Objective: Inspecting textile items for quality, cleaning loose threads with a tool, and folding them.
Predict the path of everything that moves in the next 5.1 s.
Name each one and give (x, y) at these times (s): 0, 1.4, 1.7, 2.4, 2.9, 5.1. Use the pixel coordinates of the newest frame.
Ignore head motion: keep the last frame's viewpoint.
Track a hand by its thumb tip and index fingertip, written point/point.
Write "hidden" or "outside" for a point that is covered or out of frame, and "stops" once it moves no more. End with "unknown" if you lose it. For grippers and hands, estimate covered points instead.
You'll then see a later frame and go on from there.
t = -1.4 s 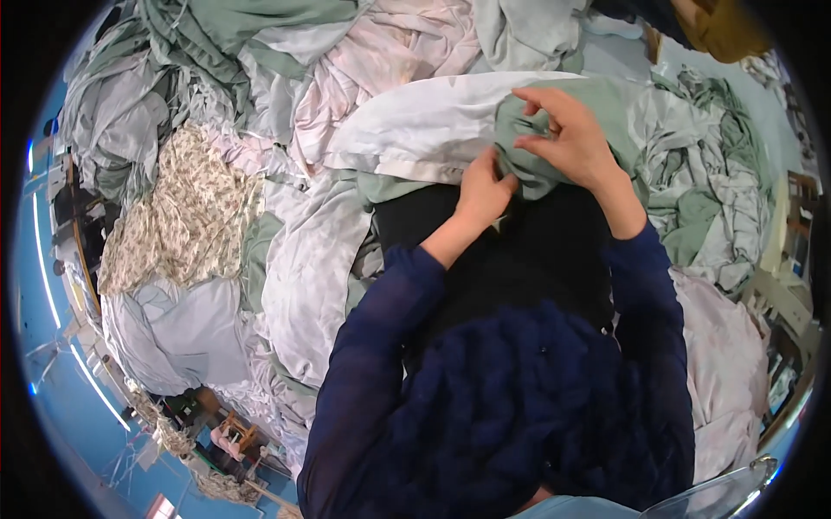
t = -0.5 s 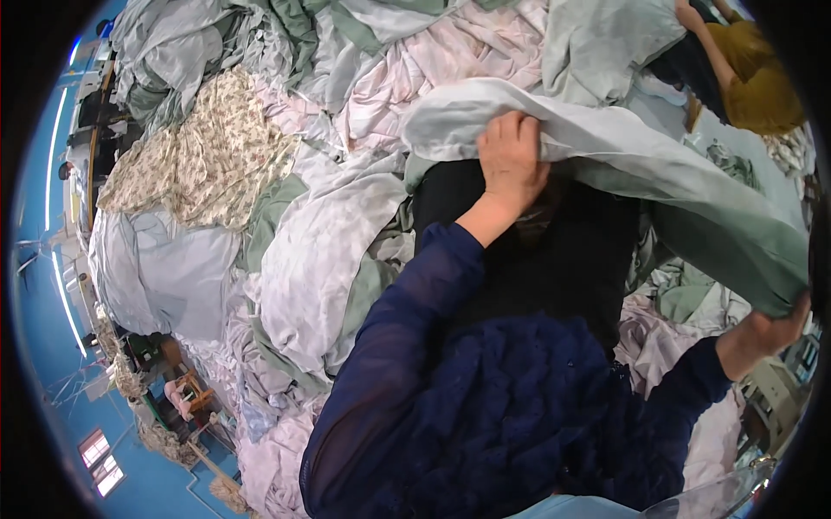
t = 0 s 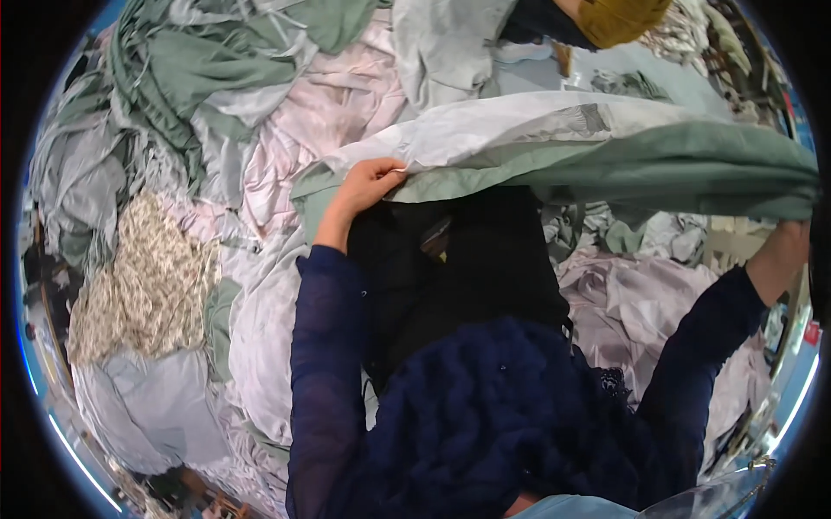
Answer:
green and white fabric cover: (558, 153) (502, 175) (446, 171) (430, 170) (552, 168) (481, 161)
small black thread snips: hidden (689, 171) (630, 157) (633, 155) hidden hidden
left hand: (401, 175)/(400, 170) (302, 209)/(307, 211) (339, 197)/(344, 202) (364, 220)/(368, 205) (311, 208)/(314, 204) (244, 118)/(249, 108)

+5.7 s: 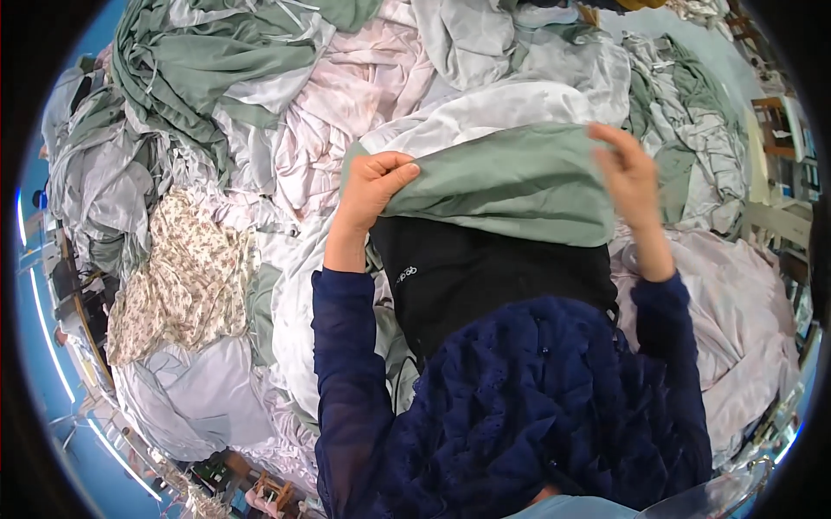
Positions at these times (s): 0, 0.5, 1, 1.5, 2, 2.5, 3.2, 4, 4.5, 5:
green and white fabric cover: (500, 169) (580, 145) (631, 147) (585, 147) (575, 144) (597, 156) (597, 163) (581, 161) (569, 126) (603, 126)
small black thread snips: hidden (804, 201) hidden hidden hidden hidden hidden hidden (788, 232) (648, 225)
left hand: (419, 168)/(421, 169) (409, 136)/(410, 127) (381, 57)/(385, 44) (365, 83)/(365, 71) (358, 83)/(361, 68) (456, 90)/(452, 88) (569, 125)/(568, 123) (464, 160)/(462, 159) (638, 232)/(663, 180) (598, 136)/(594, 135)
right hand: (598, 154)/(596, 133) (781, 181)/(782, 171) unknown

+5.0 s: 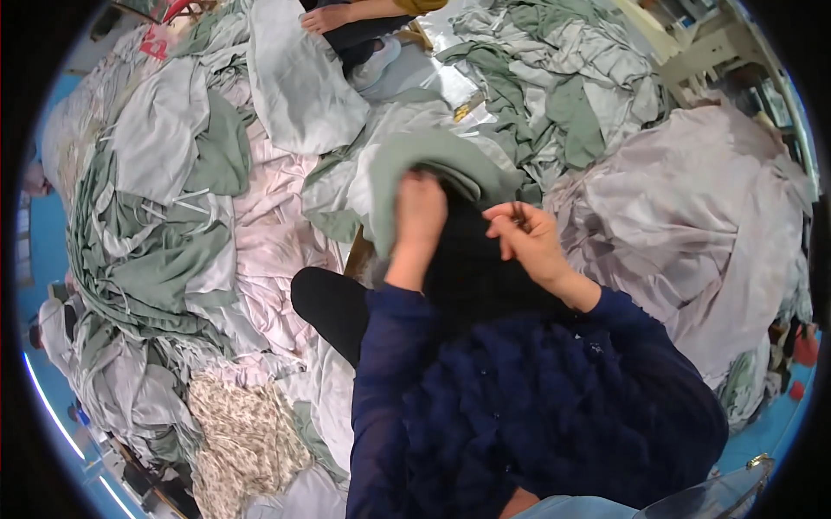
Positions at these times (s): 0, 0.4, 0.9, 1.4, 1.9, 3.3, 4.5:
green and white fabric cover: (428, 158) (306, 194) (308, 323) (327, 244) (269, 309) (262, 317) (340, 342)
small black thread snips: (518, 214) (507, 205) (479, 174) (440, 198) (390, 229) (368, 240) (362, 261)
left hand: (429, 172)/(429, 172) (133, 330)/(120, 322) (325, 504)/(314, 505) (320, 253)/(291, 244) (209, 487)/(198, 456) (214, 418)/(198, 405) (303, 346)/(299, 360)
right hand: (497, 220)/(488, 215) (490, 210)/(486, 195) (468, 178)/(470, 166) (403, 190)/(395, 182) (377, 237)/(374, 236) (357, 255)/(359, 255) (365, 265)/(356, 263)

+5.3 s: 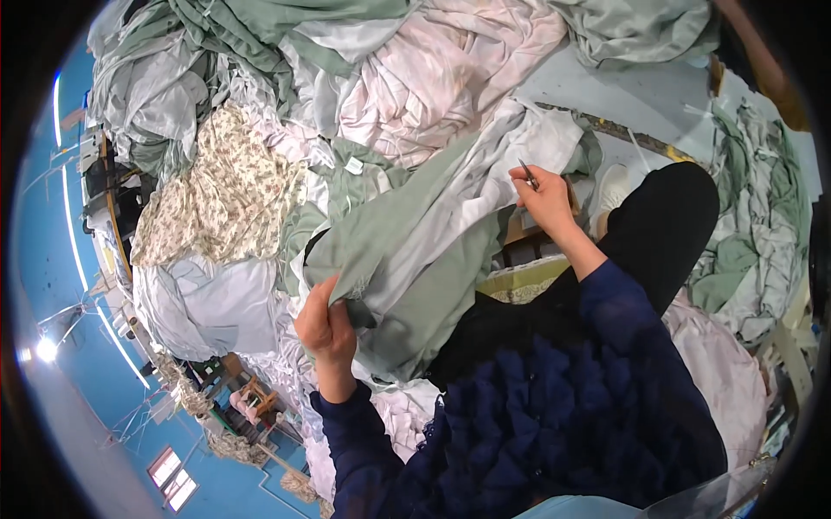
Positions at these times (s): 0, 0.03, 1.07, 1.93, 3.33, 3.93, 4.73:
green and white fabric cover: (415, 247) (412, 251) (381, 285) (400, 274) (408, 269) stops
small black thread snips: (528, 175) (526, 177) (468, 219) (494, 227) (520, 206) (502, 230) (506, 227)
left hand: (338, 292)/(340, 269) (337, 297)/(338, 275) (422, 270)/(418, 263) (432, 254)/(429, 258) (454, 255)/(448, 258) (476, 258)/(468, 255) (475, 254)/(471, 250)
right hand: (520, 181)/(516, 175) (518, 182)/(513, 175) (444, 237)/(447, 234) (491, 226)/(493, 224) (507, 220)/(513, 226) (497, 237)/(507, 246) (498, 242)/(501, 248)

